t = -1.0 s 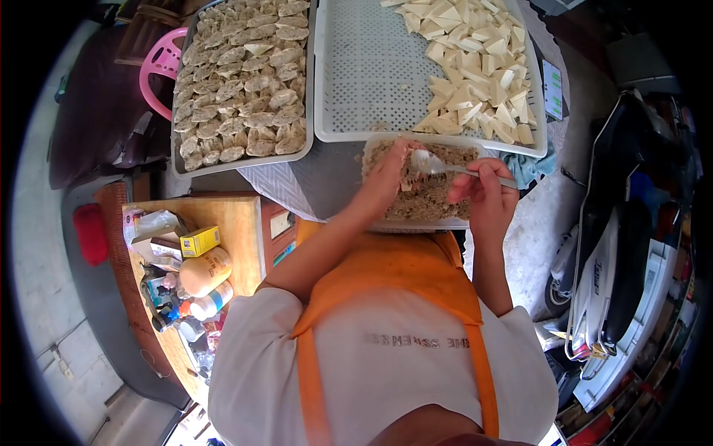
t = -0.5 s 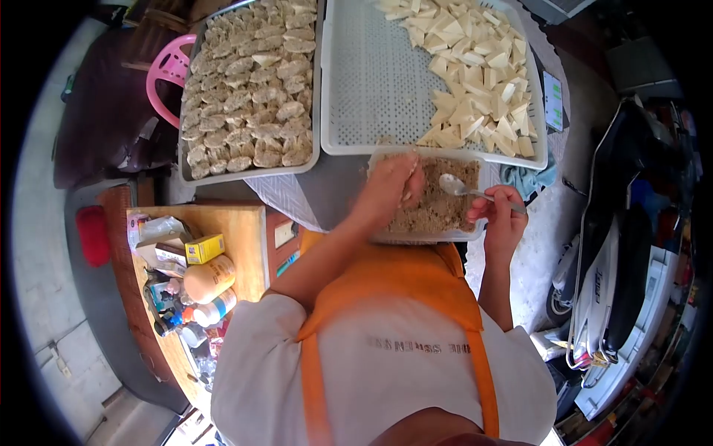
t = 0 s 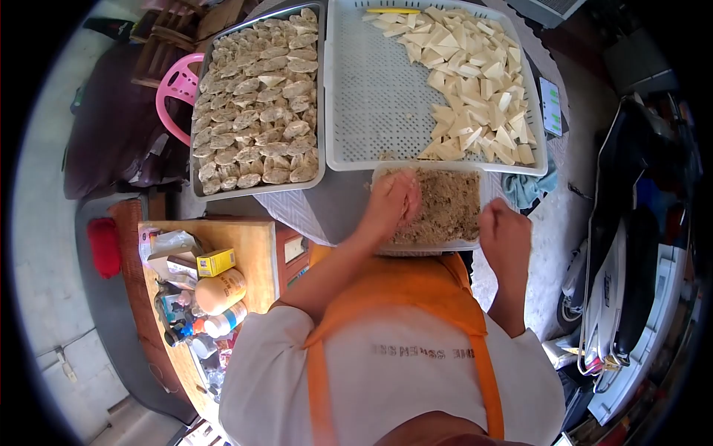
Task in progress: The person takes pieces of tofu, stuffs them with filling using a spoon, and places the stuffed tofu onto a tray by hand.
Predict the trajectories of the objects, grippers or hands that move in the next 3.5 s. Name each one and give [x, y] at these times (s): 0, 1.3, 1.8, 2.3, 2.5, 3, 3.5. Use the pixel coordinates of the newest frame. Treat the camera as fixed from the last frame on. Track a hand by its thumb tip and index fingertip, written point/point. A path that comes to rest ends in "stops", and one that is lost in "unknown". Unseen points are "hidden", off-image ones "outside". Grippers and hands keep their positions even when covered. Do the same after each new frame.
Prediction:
metal spoon: hidden [479, 201] [475, 202] [465, 203] [466, 203] [466, 203] [454, 203]
stuffed tofu piece: [405, 198] [420, 189] [412, 195] [417, 200] [414, 200] [408, 200] [335, 84]
left hand: [409, 180]/[409, 201] [430, 197]/[437, 177] [414, 172]/[428, 183] [421, 183]/[419, 209] [418, 175]/[432, 189] [409, 175]/[412, 199] [336, 70]/[336, 78]
right hand: [481, 210]/[482, 217] [510, 194]/[496, 198] [501, 196]/[489, 200] [488, 195]/[476, 200] [486, 195]/[474, 199] [483, 197]/[474, 201] [469, 195]/[464, 202]

